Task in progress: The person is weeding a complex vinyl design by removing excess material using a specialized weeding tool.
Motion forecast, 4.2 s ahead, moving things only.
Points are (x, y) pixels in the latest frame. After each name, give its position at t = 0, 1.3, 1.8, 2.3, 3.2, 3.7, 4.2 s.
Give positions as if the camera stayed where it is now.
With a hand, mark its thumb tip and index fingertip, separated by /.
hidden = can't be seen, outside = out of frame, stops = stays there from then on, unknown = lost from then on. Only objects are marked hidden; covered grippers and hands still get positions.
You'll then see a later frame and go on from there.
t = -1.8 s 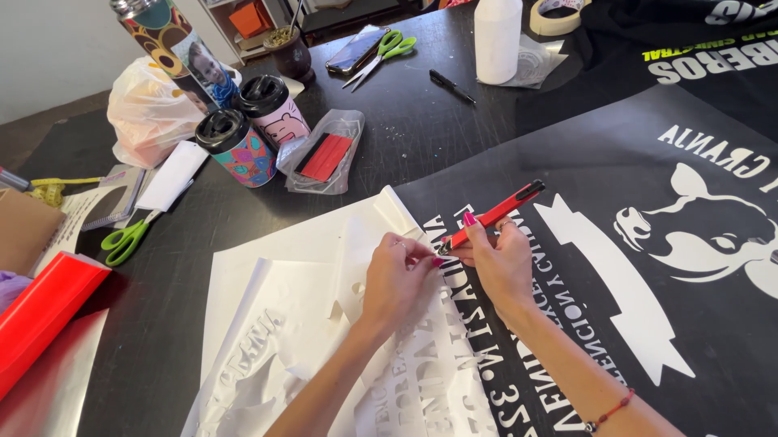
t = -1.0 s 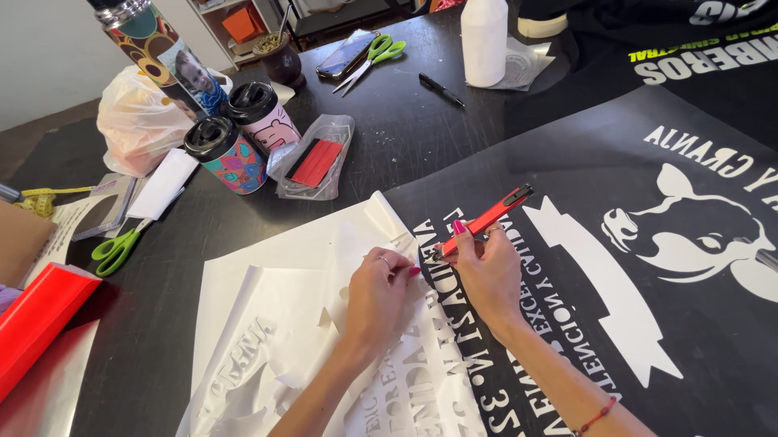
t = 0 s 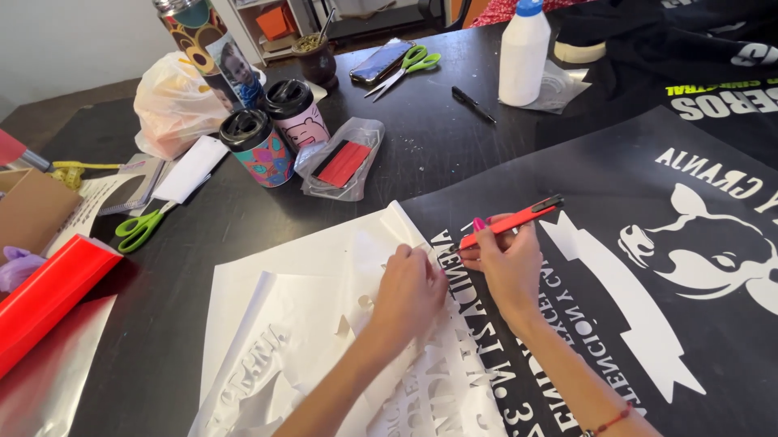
red utility knife: (511, 221) (515, 226) (509, 229) (508, 230) (648, 189) outside outside
white excess vinyl with cut-outs: (346, 346) (365, 335) (376, 337) (370, 336) (363, 363) outside outside
clear carrier sheet with white cow design: (617, 291) (617, 291) (617, 291) (617, 291) (617, 291) (632, 369) outside
left hand: (439, 275)/(428, 280) (423, 246)/(429, 242) (433, 249)/(430, 250) (421, 248)/(432, 251) (397, 261)/(431, 245) (324, 436)/(301, 412) (296, 356)/(274, 327)
right hand: (477, 225)/(491, 221) (483, 232)/(497, 228) (484, 238)/(501, 233) (484, 242)/(496, 232) (616, 199)/(596, 203) outside outside

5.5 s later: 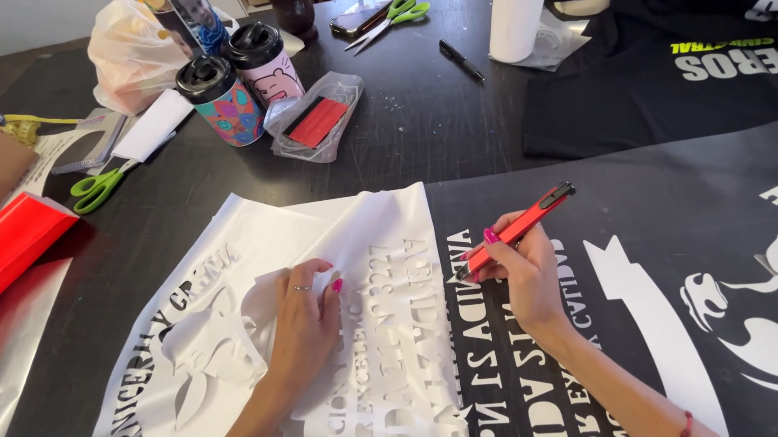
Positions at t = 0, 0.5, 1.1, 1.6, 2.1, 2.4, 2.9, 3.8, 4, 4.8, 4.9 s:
red utility knife: (515, 229) (501, 234) (494, 239) (494, 239) (501, 233) (491, 240) (492, 242) (493, 247) (494, 246) (496, 248) (501, 243)
white excess vinyl with cut-outs: (298, 322) (296, 323) (293, 323) (295, 323) (288, 325) (279, 330) (272, 332) (275, 323) stops
left hand: (329, 291)/(328, 271) (340, 290)/(325, 262) (435, 306)/(428, 319) (431, 304)/(428, 319) (427, 307)/(422, 319) (422, 305)/(418, 317) (430, 287)/(422, 302) (422, 290)/(421, 293) (423, 289)/(422, 292) (420, 289)/(419, 294) (417, 289)/(417, 298)
right hand: (489, 239)/(493, 235) (477, 251)/(481, 244) (471, 254)/(475, 247) (471, 253)/(477, 244) (472, 246)/(481, 240) (465, 252)/(473, 243) (465, 255)/(474, 247) (461, 260)/(467, 254) (462, 259)/(467, 253) (461, 258)/(470, 254) (467, 255)/(476, 249)

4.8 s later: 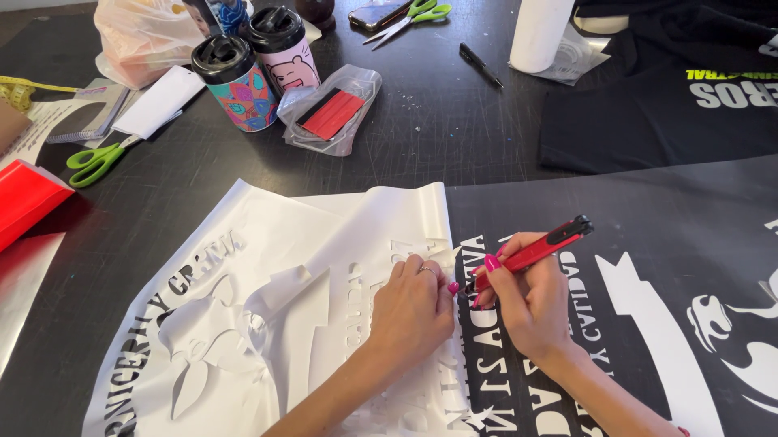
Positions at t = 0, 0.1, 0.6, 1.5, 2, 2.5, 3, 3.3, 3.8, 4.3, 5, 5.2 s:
red utility knife: (531, 254) (535, 250) (527, 248) (532, 238) (547, 237) (546, 235) (544, 235) (547, 231) (764, 177) (454, 197) (465, 193) (463, 196)
white excess vinyl with cut-outs: (292, 316) (292, 315) (290, 314) (289, 317) (293, 319) (290, 317) (278, 319) (271, 332) (257, 348) (273, 323) stops
clear carrier sheet with white cow design: (653, 323) (653, 323) (653, 323) (653, 323) (653, 323) (653, 323) (653, 323) (653, 323) (653, 323) (651, 333) (651, 336) (650, 340)
left hand: (441, 290)/(439, 295) (438, 289)/(437, 298) (435, 285)/(428, 299) (454, 260)/(428, 270) (447, 238)/(442, 240) (422, 237)/(412, 250) (392, 257)/(383, 266) (404, 245)/(387, 238) (398, 216)/(391, 213) (405, 210)/(396, 216) (365, 229)/(359, 241) (358, 234)/(350, 247)
right hand: (494, 261)/(503, 258) (499, 259)/(509, 254) (495, 262)/(502, 256) (498, 241)/(515, 234) (512, 233)/(521, 224) (521, 225)/(515, 226) (521, 222)/(510, 227) (534, 214)/(508, 213) outside/(763, 119) (441, 211)/(441, 182) (444, 209)/(451, 176) (444, 210)/(452, 176)

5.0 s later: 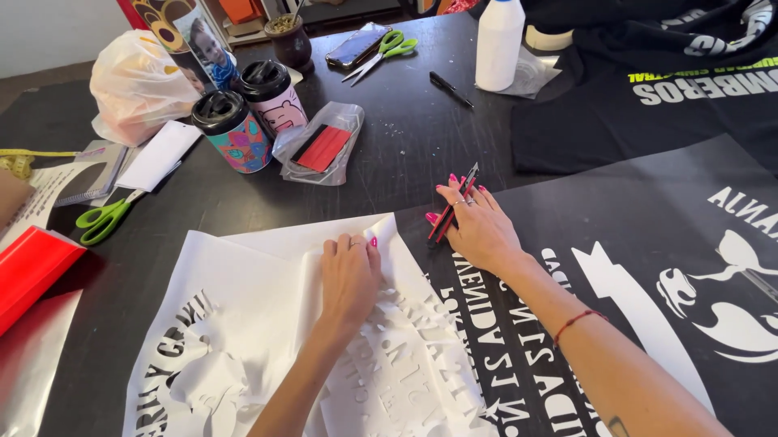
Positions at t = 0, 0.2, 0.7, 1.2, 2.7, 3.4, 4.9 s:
red utility knife: (453, 204) (452, 207) (453, 208) (502, 173) (501, 277) (499, 276) (638, 233)
white excess vinyl with cut-outs: (298, 334) (299, 338) (297, 340) (297, 338) (308, 361) (308, 360) (306, 391)
clear carrier sheet with white cow design: (630, 306) (628, 309) (627, 308) (642, 334) stops
left hand: (371, 246)/(366, 257) (365, 251)/(359, 264) (357, 258)/(352, 272) (363, 256)/(353, 271) (417, 283)/(410, 287) (417, 283)/(410, 287) (417, 292)/(405, 311)
right hand: (437, 220)/(439, 190) (437, 221)/(440, 191) (435, 221)/(440, 191) (497, 166)/(491, 146) (471, 277)/(474, 270) (470, 277)/(472, 271) (636, 223)/(617, 223)

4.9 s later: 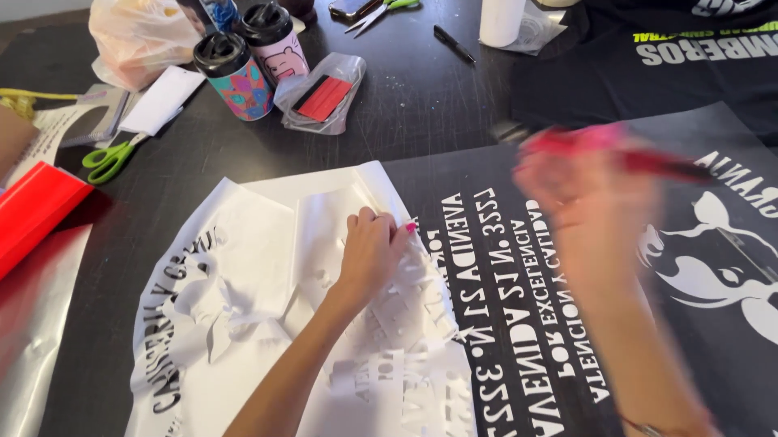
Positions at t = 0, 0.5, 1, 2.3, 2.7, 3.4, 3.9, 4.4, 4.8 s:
red utility knife: (602, 153) (539, 279) (525, 270) (519, 279) (513, 276) (515, 277) (514, 274) (510, 275) (517, 272)
white excess vinyl with cut-outs: (301, 310) (292, 350) (308, 320) (300, 302) stops
left hand: (406, 228)/(395, 246) (452, 286)/(420, 288) (436, 284)/(430, 287) (419, 287)/(411, 303) (420, 287)/(410, 307) (408, 289)/(391, 302) (413, 283)/(404, 302) stops
right hand: (600, 143)/(585, 146) (517, 267)/(517, 269) (500, 259)/(503, 262) (495, 272)/(493, 281) (487, 270)/(486, 279) (490, 271)/(487, 280) (484, 267)/(486, 269) (485, 269)/(484, 274) (490, 263)/(490, 263)

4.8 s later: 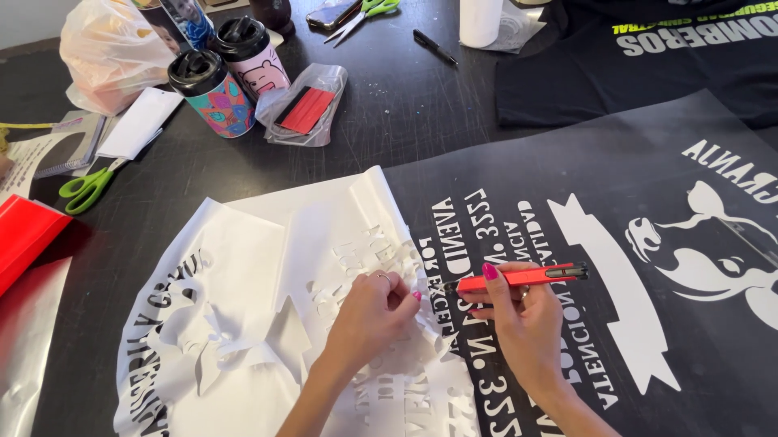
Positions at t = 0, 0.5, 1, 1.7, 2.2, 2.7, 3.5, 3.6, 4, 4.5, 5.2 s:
red utility knife: (517, 278) (509, 277) (508, 278) (514, 278) (541, 267) (757, 345) (550, 334) stops
white excess vinyl with cut-outs: (292, 318) (291, 318) (288, 318) (277, 340) (284, 347) (292, 374) (301, 366) (300, 364) (298, 364) (297, 365) (292, 366)
left hand: (411, 296)/(403, 315) (415, 296)/(406, 312) (406, 300)/(400, 314) (393, 311)/(385, 327) (406, 308)/(397, 319) (410, 288)/(391, 299) (413, 375)/(415, 381) (411, 375)/(415, 381) (396, 378)/(404, 392) (377, 379)/(396, 387) (404, 372)/(398, 374)
right hand: (488, 270)/(488, 270) (480, 272)/(481, 273) (480, 274)/(481, 276) (487, 269)/(480, 276) (519, 254)/(510, 255) outside/(736, 327) (520, 327)/(520, 333) (520, 328)/(519, 337) (518, 332)/(519, 337) (522, 331)/(515, 346) (527, 329)/(521, 345)

